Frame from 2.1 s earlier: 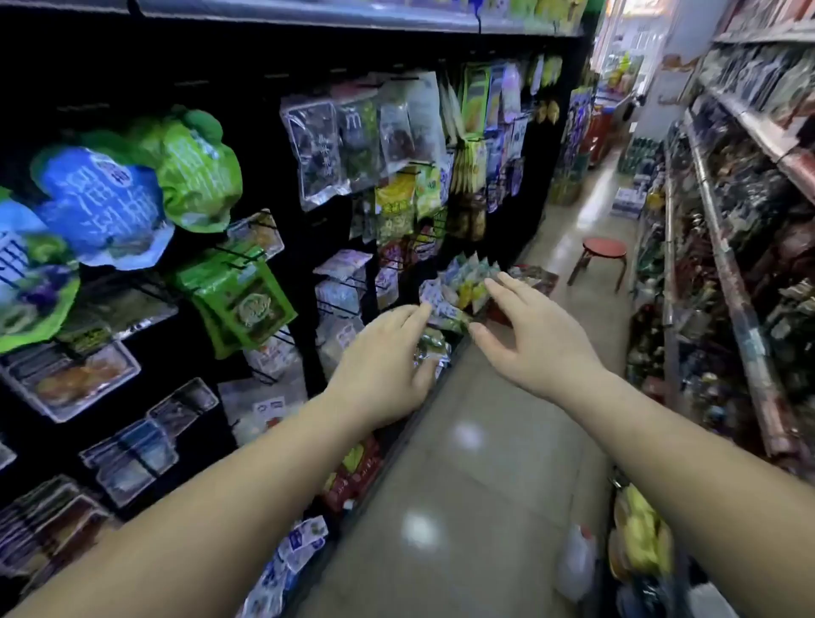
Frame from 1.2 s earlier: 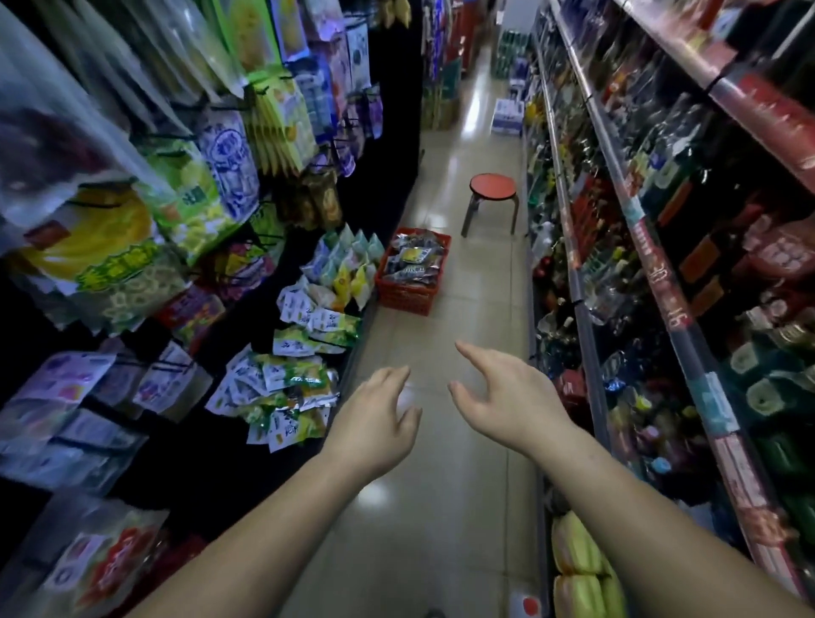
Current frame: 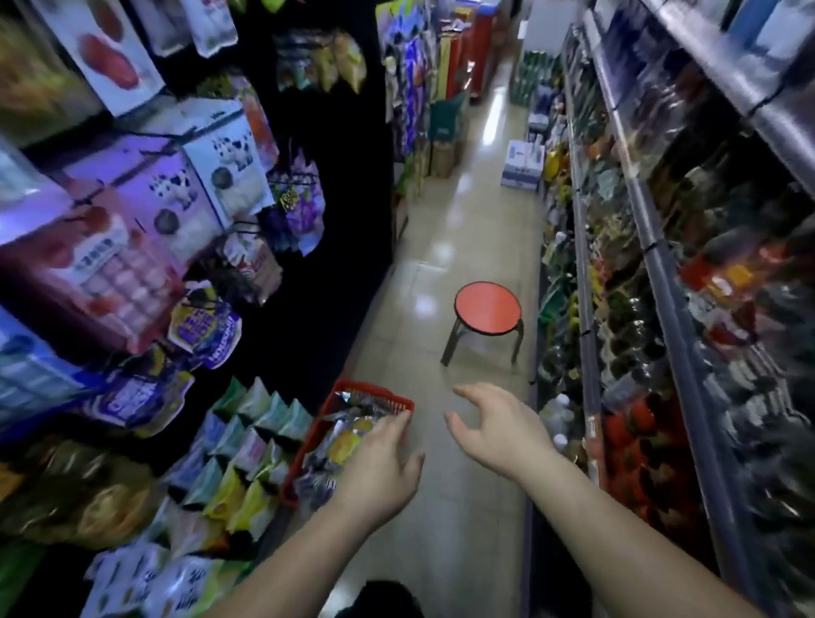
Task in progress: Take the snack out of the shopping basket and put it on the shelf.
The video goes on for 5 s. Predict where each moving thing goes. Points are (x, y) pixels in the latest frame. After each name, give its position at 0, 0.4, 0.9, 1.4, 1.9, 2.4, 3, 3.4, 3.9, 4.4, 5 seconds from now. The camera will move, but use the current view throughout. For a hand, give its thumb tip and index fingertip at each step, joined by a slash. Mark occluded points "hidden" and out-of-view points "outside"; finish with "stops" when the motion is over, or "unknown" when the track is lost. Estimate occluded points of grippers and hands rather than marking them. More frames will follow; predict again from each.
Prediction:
bunch of silver and yellow snack packets: (346, 442) (346, 442) (346, 442) (346, 442) (346, 442) (346, 442) (346, 442) (346, 442) (348, 431) (354, 426) (355, 377)
bunch of silver and yellow snack packets: hidden hidden hidden hidden hidden (368, 425) (368, 425) (368, 425) (382, 413) (384, 422) (384, 387)
left hand: (419, 449)/(405, 409) (411, 297)/(396, 288) (382, 231)/(364, 232) (381, 276)/(357, 290) (390, 345)/(377, 368) (379, 395)/(370, 413) (398, 387)/(388, 406) (387, 406)/(362, 436) (380, 416)/(360, 418) (385, 422)/(382, 423) (375, 394)/(368, 397)
right hand: (449, 412)/(454, 384) (437, 261)/(436, 254) (383, 199)/(374, 203) (367, 251)/(351, 260) (370, 317)/(354, 337) (370, 380)/(359, 394) (382, 373)/(369, 383) (379, 387)/(354, 412) (361, 398)/(355, 398) (353, 397)/(355, 401) (339, 371)/(340, 369)

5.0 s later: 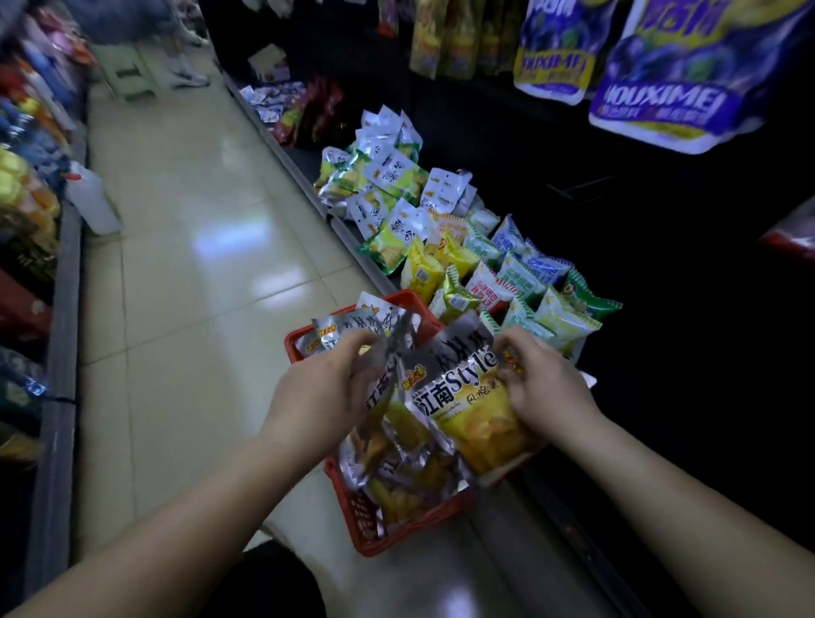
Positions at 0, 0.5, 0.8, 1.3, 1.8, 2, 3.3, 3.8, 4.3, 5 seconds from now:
bunch of silver and yellow snack packets: (471, 405) (647, 503) (723, 571) outside outside stops
bunch of silver and yellow snack packets: (379, 408) (549, 514) (611, 522) outside outside outside hidden hidden hidden hidden
bunch of silver and yellow snack packets: hidden (376, 385) (376, 385) (376, 385) (376, 385) (376, 385) (406, 402) (408, 409) (405, 406) (453, 361)
left hand: (375, 364)/(377, 338) (539, 446)/(556, 423) (618, 461)/(632, 435) outside (724, 606)/(719, 556) (707, 602)/(671, 528) (401, 416)/(390, 363) (404, 417)/(380, 369) (394, 407)/(392, 374) (450, 347)/(462, 305)
right hand: (502, 370)/(497, 353) (696, 489)/(697, 437) (782, 571)/(801, 530) outside outside (811, 614)/(806, 589) (402, 421)/(402, 387) (405, 419)/(408, 382) (405, 408)/(402, 378) (460, 359)/(467, 308)

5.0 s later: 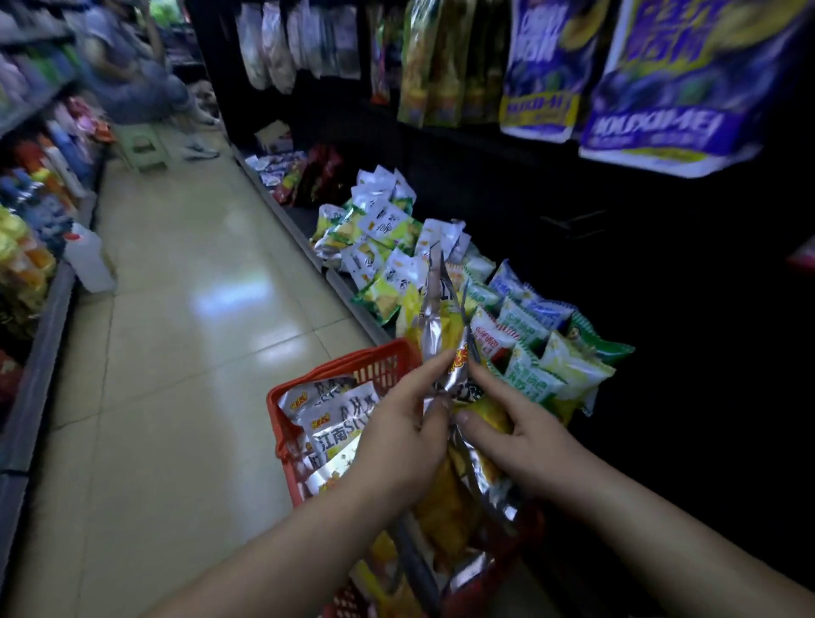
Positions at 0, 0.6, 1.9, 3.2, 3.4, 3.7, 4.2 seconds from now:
bunch of silver and yellow snack packets: (452, 414) outside outside hidden hidden hidden hidden
bunch of silver and yellow snack packets: hidden (370, 492) (370, 492) (381, 535) (389, 539) (387, 504) (435, 546)
left hand: (446, 396)/(457, 346) outside (429, 604)/(429, 573) (390, 528)/(337, 471) (377, 540)/(360, 470) (375, 503)/(356, 442) (415, 523)/(393, 424)
right hand: (458, 410)/(463, 350) outside (449, 549)/(457, 581) (381, 536)/(381, 465) (396, 526)/(393, 468) (400, 482)/(392, 460) (458, 494)/(454, 442)

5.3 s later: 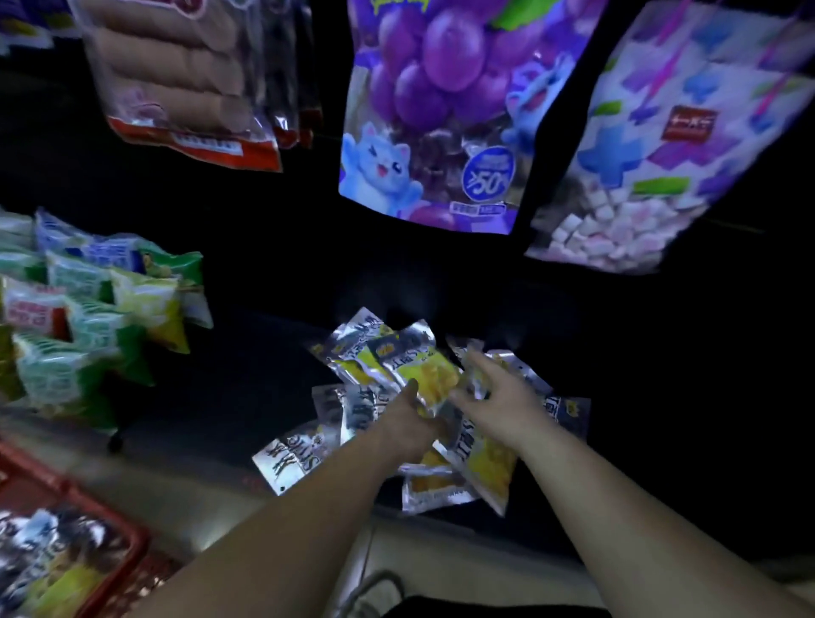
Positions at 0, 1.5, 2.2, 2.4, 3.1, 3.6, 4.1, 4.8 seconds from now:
bunch of silver and yellow snack packets: hidden outside outside outside outside outside outside (113, 464)
bunch of silver and yellow snack packets: hidden outside (34, 608) (28, 599) outside outside outside (296, 390)
left hand: (452, 414)/(411, 374) outside outside outside outside outside outside (89, 408)/(85, 351)
right hand: (452, 389)/(467, 345) outside outside outside outside outside outside (287, 367)/(292, 342)

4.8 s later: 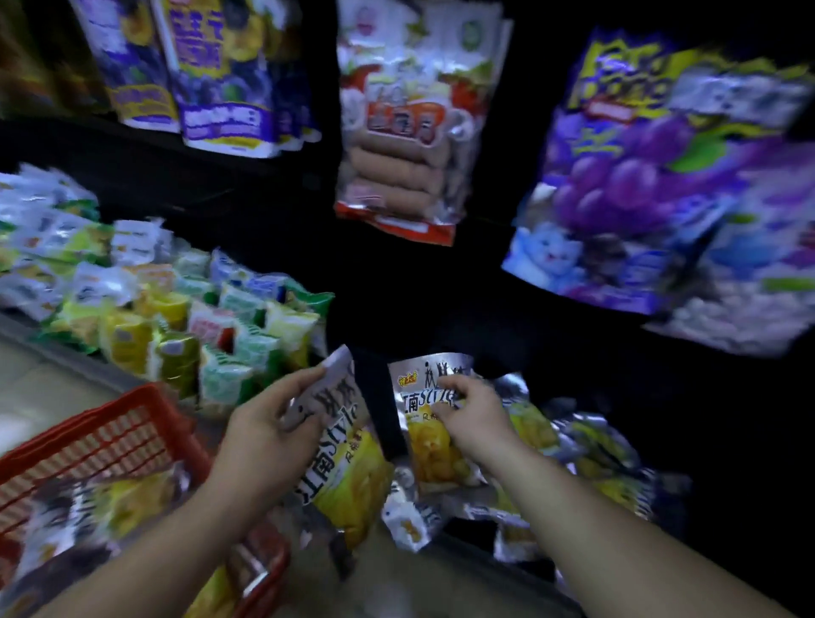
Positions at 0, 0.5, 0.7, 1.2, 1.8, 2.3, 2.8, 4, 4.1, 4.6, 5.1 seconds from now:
bunch of silver and yellow snack packets: (341, 459) (594, 412) (595, 416) (565, 434) hidden hidden hidden hidden hidden hidden hidden
bunch of silver and yellow snack packets: (436, 423) (647, 441) (656, 507) hidden hidden hidden hidden hidden hidden hidden hidden
bunch of silver and yellow snack packets: hidden hidden hidden hidden outside outside (100, 613) outside outside (223, 487) (495, 445)
bunch of silver and yellow snack packets: hidden hidden hidden (185, 585) (185, 585) (185, 585) (183, 578) (127, 597) (150, 582) (339, 469) (585, 424)
left hand: (322, 413)/(328, 371) (560, 366)/(555, 331) (582, 415)/(556, 390) (432, 512)/(438, 491) outside/(81, 611) (74, 541)/(54, 510) (92, 564)/(83, 501) (14, 552)/(17, 482) (42, 538)/(45, 471) (236, 426)/(239, 377) (489, 395)/(491, 359)
right hand: (433, 402)/(435, 381) (653, 425)/(696, 398) (669, 426)/(706, 403) (492, 459)/(496, 439) (106, 597)/(121, 560) (103, 551)/(133, 501) (167, 541)/(171, 537) (136, 507)/(115, 471) (158, 498)/(151, 453) (344, 399)/(339, 371) (630, 395)/(637, 374)

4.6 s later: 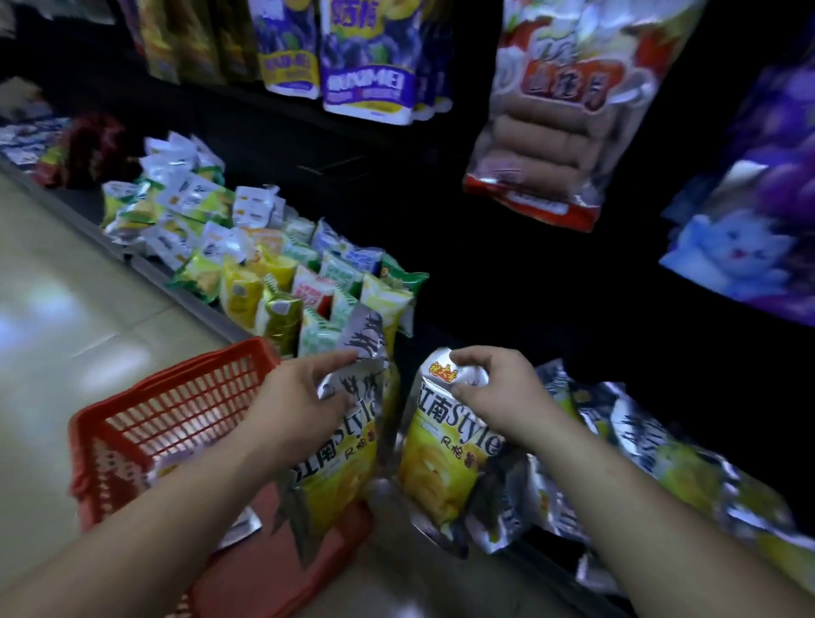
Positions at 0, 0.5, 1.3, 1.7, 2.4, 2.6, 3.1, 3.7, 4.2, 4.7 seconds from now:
bunch of silver and yellow snack packets: (337, 446) (631, 462) (700, 422) (646, 426) hidden hidden hidden hidden hidden hidden
bunch of silver and yellow snack packets: (446, 452) (739, 460) hidden hidden hidden hidden hidden hidden hidden hidden
silver and yellow snack packet: (210, 497) (210, 497) (210, 497) (210, 497) (210, 497) (210, 497) (218, 479) (218, 437) (314, 411) (595, 412)
left hand: (351, 389)/(357, 342) (624, 405)/(631, 364) (667, 374)/(666, 348) (625, 440)/(588, 412) (277, 543)/(273, 526) (221, 532)/(229, 515) (245, 490)/(211, 485) (201, 455)/(197, 440) (295, 452)/(288, 415) (520, 470)/(517, 431)
right hand: (454, 381)/(450, 352) (812, 437)/outside (746, 416)/(784, 398) (666, 450)/(675, 424) (276, 478)/(290, 456) (191, 501)/(207, 475) (230, 473)/(238, 463) (238, 436)/(242, 427) (324, 432)/(337, 384) (597, 428)/(622, 397)

